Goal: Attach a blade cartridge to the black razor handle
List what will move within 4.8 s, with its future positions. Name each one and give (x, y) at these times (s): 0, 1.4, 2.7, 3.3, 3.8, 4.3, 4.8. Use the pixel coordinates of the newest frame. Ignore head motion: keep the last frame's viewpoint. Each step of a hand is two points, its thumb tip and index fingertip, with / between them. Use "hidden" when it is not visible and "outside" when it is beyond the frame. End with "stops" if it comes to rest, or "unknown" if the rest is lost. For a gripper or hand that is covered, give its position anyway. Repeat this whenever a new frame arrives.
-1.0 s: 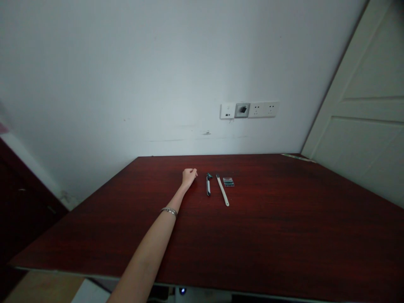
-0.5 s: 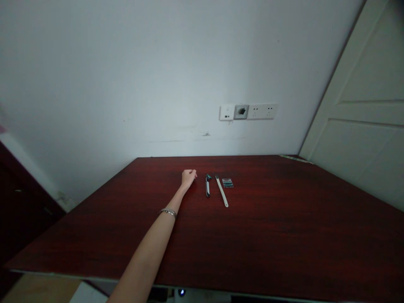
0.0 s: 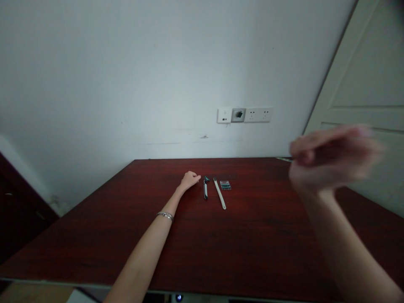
black and silver razor handle: (205, 189) (205, 173) (217, 176) (216, 187) stops
razor blade cartridge: (207, 178) (209, 161) (219, 162) (213, 173) (211, 175) stops
left hand: (200, 177)/(198, 182) (209, 171)/(206, 177) (207, 167)/(211, 174) (206, 162)/(219, 168) (209, 164)/(222, 170) stops
right hand: (300, 137)/(276, 149) (218, 171)/(216, 174) (216, 172)/(218, 173) (214, 174)/(213, 182) (213, 175)/(213, 186) (212, 177)/(213, 187) (212, 178)/(214, 188)

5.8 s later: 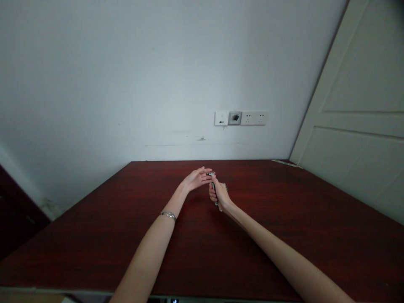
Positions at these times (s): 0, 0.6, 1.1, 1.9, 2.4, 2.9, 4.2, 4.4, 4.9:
black and silver razor handle: (214, 188) (215, 188) (220, 184) (215, 170) (210, 169) (207, 168) (203, 168) stops
white toothbrush: (220, 208) (220, 208) (220, 208) (220, 208) (220, 208) (220, 208) (219, 174) (223, 158) (222, 158)
razor blade cartridge: (210, 173) (206, 168) (194, 179) (196, 181) (196, 181) (196, 181) (196, 181) hidden hidden
left hand: (205, 168)/(213, 171) (203, 168)/(208, 168) (201, 183)/(197, 179) (204, 175)/(206, 172) (213, 180)/(216, 179) (212, 174)/(212, 176) (206, 174)/(205, 171) (205, 175)/(204, 171) (205, 176)/(207, 167)
right hand: (211, 176)/(211, 187) (214, 174)/(212, 186) (219, 172)/(216, 183) (215, 166)/(213, 166) (208, 166)/(208, 165) (219, 164)/(219, 169) (219, 176)/(213, 171) (226, 162)/(221, 156) (224, 162)/(213, 157)

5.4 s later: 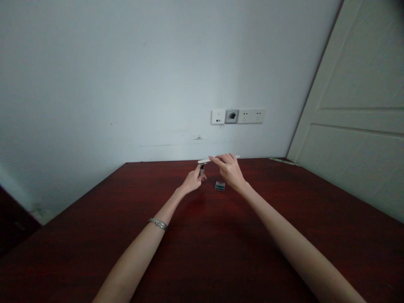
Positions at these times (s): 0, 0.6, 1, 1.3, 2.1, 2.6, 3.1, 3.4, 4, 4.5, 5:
white toothbrush: (218, 159) (224, 159) (220, 161) (221, 160) (226, 161) stops

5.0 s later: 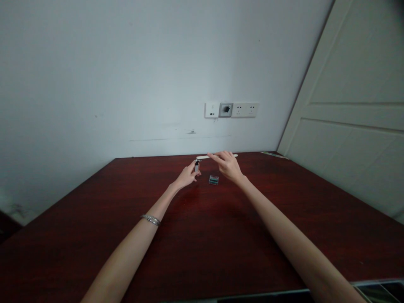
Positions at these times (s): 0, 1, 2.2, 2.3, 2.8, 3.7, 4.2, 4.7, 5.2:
right hand: (220, 160)/(208, 154) (223, 161)/(212, 153) (217, 163)/(207, 156) (219, 163)/(209, 156) (219, 163)/(210, 156) (220, 162)/(211, 155) (218, 162)/(209, 154) (217, 162)/(208, 154) (219, 155)/(214, 148)

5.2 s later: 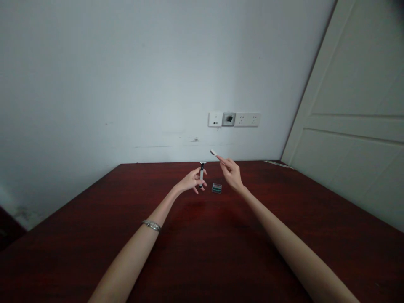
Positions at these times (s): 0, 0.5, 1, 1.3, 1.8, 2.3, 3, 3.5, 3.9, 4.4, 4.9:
white toothbrush: (222, 161) (216, 171) (209, 180) (208, 176) (208, 179) (208, 175) (207, 178) (206, 175) (204, 179) (206, 173) (202, 177)
right hand: (223, 164)/(218, 156) (217, 172)/(214, 162) (209, 182)/(205, 170) (207, 179)/(204, 166) (208, 180)/(206, 168) (206, 179)/(205, 166) (207, 180)/(206, 168) (206, 179)/(204, 166) (203, 183)/(202, 170) (204, 179)/(205, 167) (200, 180)/(200, 168)

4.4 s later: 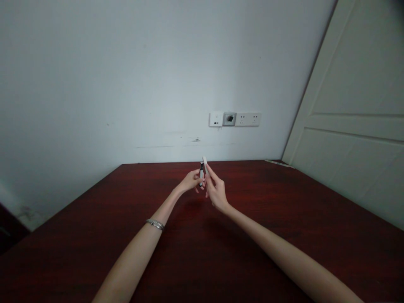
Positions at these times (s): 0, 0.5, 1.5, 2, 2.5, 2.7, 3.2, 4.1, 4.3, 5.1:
white toothbrush: (208, 173) (204, 178) (224, 160) (220, 172) (216, 170) (223, 168) (222, 166) (222, 171) stops
left hand: (206, 180)/(206, 176) (206, 180)/(205, 178) (201, 178)/(201, 177) stops
right hand: (206, 179)/(206, 167) (202, 180)/(201, 169) (221, 159)/(217, 161) (216, 170)/(221, 178) (213, 168)/(218, 176) (217, 166)/(222, 174) (216, 165)/(222, 173) (215, 170)/(222, 176) stops

